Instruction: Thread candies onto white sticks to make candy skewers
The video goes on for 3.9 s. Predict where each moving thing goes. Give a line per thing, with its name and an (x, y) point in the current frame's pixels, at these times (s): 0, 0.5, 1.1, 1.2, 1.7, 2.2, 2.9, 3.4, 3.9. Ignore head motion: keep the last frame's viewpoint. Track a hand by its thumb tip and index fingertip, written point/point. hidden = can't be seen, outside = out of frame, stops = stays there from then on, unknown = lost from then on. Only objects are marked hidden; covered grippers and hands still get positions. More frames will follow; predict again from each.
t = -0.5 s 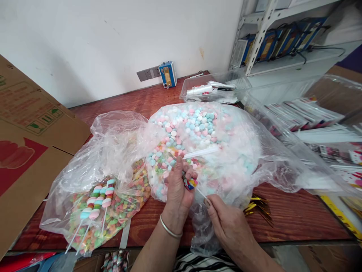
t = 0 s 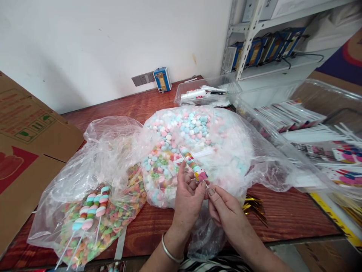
pastel candy skewer: (196, 169) (197, 169) (199, 166) (199, 166) (193, 173) (191, 173) (188, 177) (186, 177) (190, 180)
printed clear candy wrapper: (193, 166) (195, 166) (198, 163) (198, 163) (191, 170) (188, 169) (185, 173) stops
left hand: (206, 180)/(186, 161) (202, 183)/(200, 178) (202, 188)/(206, 187) (204, 191)/(208, 191) (197, 183)/(203, 183) (198, 183)/(201, 183) (196, 185)/(197, 184) (194, 186)/(196, 178) (201, 195)/(200, 193)
right hand: (207, 190)/(206, 200) (204, 189)/(204, 199) (204, 190)/(204, 203) (205, 190)/(205, 202) (204, 197)/(205, 210) (206, 196)/(202, 199) (203, 193)/(202, 189) (199, 189)/(198, 198) (201, 201)/(200, 205)

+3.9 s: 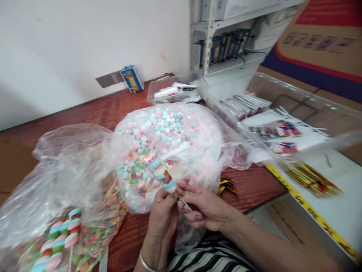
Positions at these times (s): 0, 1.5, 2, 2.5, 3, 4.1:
pastel candy skewer: (166, 178) (206, 180) (202, 171) (192, 162) (193, 163) (174, 196)
printed clear candy wrapper: (160, 171) (210, 176) (206, 168) (193, 157) (194, 158) (170, 187)
gold twist tie: hidden hidden hidden (191, 178) (189, 179) (184, 223)
left hand: (177, 191)/(178, 189) (190, 189)/(198, 188) (188, 185)/(194, 180) (191, 177)/(189, 178) (185, 181)/(189, 178) (142, 205)/(196, 204)
right hand: (178, 197)/(179, 201) (212, 185)/(212, 192) (196, 188)/(198, 198) (191, 177)/(195, 175) (192, 179)/(193, 187) (191, 208)/(189, 218)

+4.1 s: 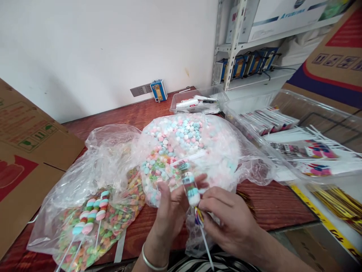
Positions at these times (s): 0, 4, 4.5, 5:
pastel candy skewer: (191, 190) hidden (83, 219) (83, 219)
printed clear candy wrapper: hidden (283, 149) (242, 159) (183, 175)
printed clear candy wrapper: hidden (293, 149) (265, 156) (228, 166)
right hand: (205, 203)/(204, 210) (292, 146)/(293, 142) unknown

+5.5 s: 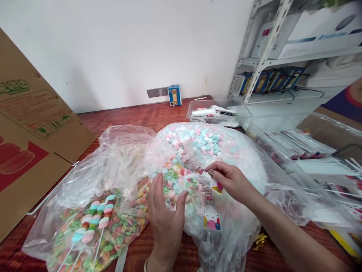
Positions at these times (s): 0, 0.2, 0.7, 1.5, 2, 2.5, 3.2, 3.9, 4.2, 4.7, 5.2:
pastel candy skewer: (86, 222) (86, 222) (86, 222) (86, 222) (86, 222) (86, 222) (96, 218) (104, 215) (107, 205) (173, 220) (201, 220)
printed clear candy wrapper: (199, 171) (191, 192) (196, 204) (194, 204) (193, 206) (185, 208) outside outside outside (117, 234) (153, 216)
left hand: (187, 191)/(166, 175) (193, 193)/(193, 191) (197, 198)/(190, 203) (183, 195)/(185, 204) (195, 201)/(191, 201) (185, 198)/(185, 199) outside outside outside (114, 225)/(122, 229) (155, 209)/(154, 208)
right hand: (208, 171)/(205, 175) (201, 189)/(197, 190) (209, 203)/(211, 213) (212, 219)/(214, 206) (207, 216)/(207, 217) (209, 233)/(206, 221) unknown

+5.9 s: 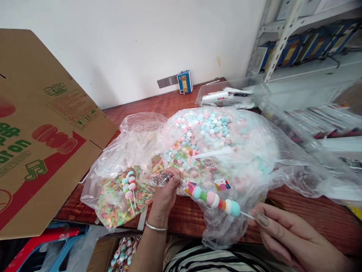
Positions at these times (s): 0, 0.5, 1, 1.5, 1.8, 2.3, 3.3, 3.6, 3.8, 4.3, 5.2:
pastel candy skewer: (212, 199) (214, 199) (216, 195) (210, 191) (211, 187) (212, 184) (212, 182) (212, 181) (214, 179) (216, 181) (213, 177)
printed clear candy wrapper: (174, 182) (180, 180) (186, 178) (192, 173) (192, 171) (194, 167) (196, 167) (196, 167) (198, 167) (205, 168) (200, 163)
left hand: (179, 176)/(176, 180) (184, 172)/(183, 175) (189, 171)/(185, 175) (193, 160)/(195, 162) (194, 159)/(198, 162) (193, 159)/(202, 163) (197, 161)/(204, 169) (198, 160)/(206, 168) (200, 160)/(208, 169) (206, 164)/(215, 173) (202, 158)/(209, 167)
right hand: (254, 215)/(252, 234) (250, 220)/(247, 231) (247, 217)/(246, 231) (231, 215)/(230, 227) (235, 219)/(229, 215) (229, 203)/(226, 218) (225, 205)/(228, 217) (226, 207)/(225, 212) (231, 194)/(227, 207) (224, 202)/(223, 210) (229, 201)/(223, 202)

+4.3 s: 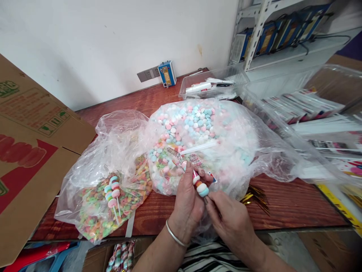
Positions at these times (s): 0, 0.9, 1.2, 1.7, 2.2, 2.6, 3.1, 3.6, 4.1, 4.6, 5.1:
pastel candy skewer: (197, 181) (194, 176) (193, 175) (193, 176) (194, 178) (191, 175) (191, 173) (189, 174) (187, 173) (188, 175) (187, 171)
printed clear candy wrapper: (188, 166) (182, 162) (180, 161) (181, 163) (180, 161) (182, 165) (182, 164) (182, 165) (176, 165) (180, 165) (179, 163)
left hand: (189, 162)/(197, 170) (184, 156)/(191, 165) (181, 153)/(184, 153) (173, 154)/(180, 158) (172, 154)/(181, 157) (175, 153)/(185, 154) (183, 155)/(191, 158) (179, 154)/(190, 155) (170, 148)/(174, 145) (180, 152)/(187, 152) (167, 150)/(174, 148)
right hand: (208, 199)/(207, 206) (212, 198)/(207, 198) (215, 198)/(211, 202) (215, 204)/(212, 198) (215, 198)/(212, 213) (214, 200)/(210, 205) (208, 194)/(205, 201) (211, 192)/(209, 204) (213, 198)/(208, 197) (211, 188)/(209, 203) (212, 198)/(208, 198)

